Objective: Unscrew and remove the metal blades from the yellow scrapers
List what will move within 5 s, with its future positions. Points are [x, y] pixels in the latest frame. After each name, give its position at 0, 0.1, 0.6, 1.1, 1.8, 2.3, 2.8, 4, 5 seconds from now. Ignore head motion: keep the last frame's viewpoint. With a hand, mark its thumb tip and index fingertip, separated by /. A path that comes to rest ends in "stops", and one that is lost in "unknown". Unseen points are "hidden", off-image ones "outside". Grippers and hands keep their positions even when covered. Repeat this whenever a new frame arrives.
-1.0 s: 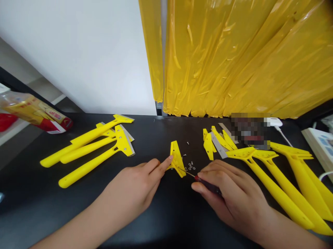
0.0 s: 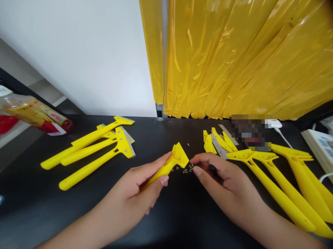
yellow scraper without blade: [162, 172] [163, 173] [170, 178] [152, 183] [275, 208] [290, 184] stops
yellow scraper: [99, 163] [99, 163] [99, 163] [99, 163] [99, 163] [108, 162] [153, 191] [155, 195] [161, 192]
small red and black screwdriver: [211, 167] [211, 168] [210, 166] [198, 173] hidden hidden [257, 178] [213, 175] [221, 173]
left hand: [164, 175]/[171, 154] [166, 177]/[172, 156] [174, 181]/[182, 160] [165, 166]/[168, 154] [143, 173]/[148, 154] [120, 164]/[119, 152] [168, 167]/[169, 176] [171, 173]/[169, 183] [173, 174]/[176, 170]
right hand: [198, 168]/[192, 165] [194, 168]/[189, 167] [191, 169]/[193, 173] [193, 170]/[189, 172] [288, 160]/[267, 158] unknown

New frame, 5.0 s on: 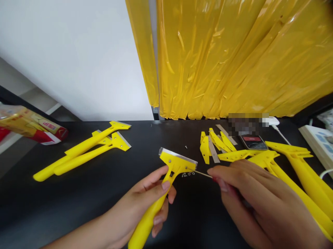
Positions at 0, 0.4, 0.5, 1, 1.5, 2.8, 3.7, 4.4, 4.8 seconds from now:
yellow scraper: [157, 202] [155, 205] [156, 205] [155, 204] [155, 206] [161, 215] [151, 216] stops
small red and black screwdriver: [219, 179] [215, 178] [216, 184] [214, 176] [213, 179] [207, 187] [186, 160] [193, 163] [189, 162]
left hand: [171, 181]/[175, 176] [172, 182]/[175, 178] [172, 182]/[175, 179] [171, 181]/[173, 177] [172, 181]/[174, 181] [180, 194]/[184, 196] [176, 188]/[178, 190] [175, 188]/[178, 187] [175, 186]/[174, 189]
right hand: [223, 184]/[208, 178] [216, 181]/[207, 174] [216, 180]/[207, 173] [215, 179]/[208, 173] [212, 180]/[205, 174] [217, 191]/[200, 190] [188, 160]/[180, 157] [188, 161]/[184, 161] [188, 159]/[184, 155]

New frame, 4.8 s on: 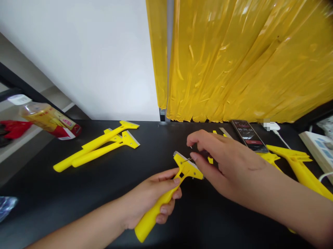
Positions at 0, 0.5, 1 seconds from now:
yellow scraper: [166, 198] [166, 198] [167, 178]
small red and black screwdriver: [198, 156] [200, 157] [221, 177]
left hand: [183, 178]/[181, 182] [183, 178]/[182, 180] [173, 184]/[181, 168]
right hand: [197, 153]/[193, 150] [194, 154]/[191, 152] [214, 156]/[212, 172]

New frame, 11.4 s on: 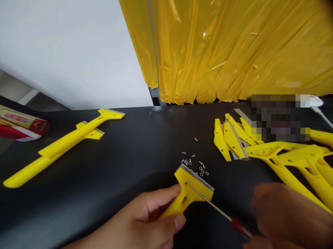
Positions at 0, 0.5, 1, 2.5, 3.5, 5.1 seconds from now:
yellow scraper: [174, 210] [175, 210] [165, 186] [160, 176] [148, 158] outside
yellow scraper: [81, 132] [81, 132] [81, 132] [81, 132] [81, 132] [110, 140]
small red and black screwdriver: hidden hidden [243, 192] [267, 145] [291, 182] hidden
metal scraper blade: [198, 177] [198, 179] [204, 183] [240, 147] [260, 169] [260, 169]
yellow blade clamp plate: [194, 185] [194, 187] [191, 181] outside [273, 190] hidden
left hand: [189, 217]/[193, 195] [192, 216]/[196, 201] [157, 202]/[178, 175] [152, 197]/[163, 168] [154, 196]/[158, 166] [113, 143]/[122, 126]

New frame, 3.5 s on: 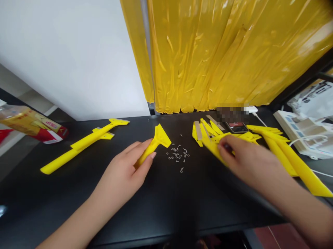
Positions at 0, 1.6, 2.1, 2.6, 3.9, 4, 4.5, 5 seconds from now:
yellow scraper: [147, 152] [281, 158] stops
yellow scraper: [98, 134] [125, 133] [159, 172] [155, 156] [157, 177] [157, 178] stops
small red and black screwdriver: [228, 148] hidden [202, 141] [242, 145] [204, 145] [204, 146] [204, 153] [208, 149]
left hand: [154, 155]/[156, 144] [129, 134]/[132, 126] [170, 160]/[174, 147] [165, 156]/[165, 144] [173, 163]/[172, 169] [174, 164]/[172, 170] [172, 162]/[174, 166] [173, 165]/[173, 167]

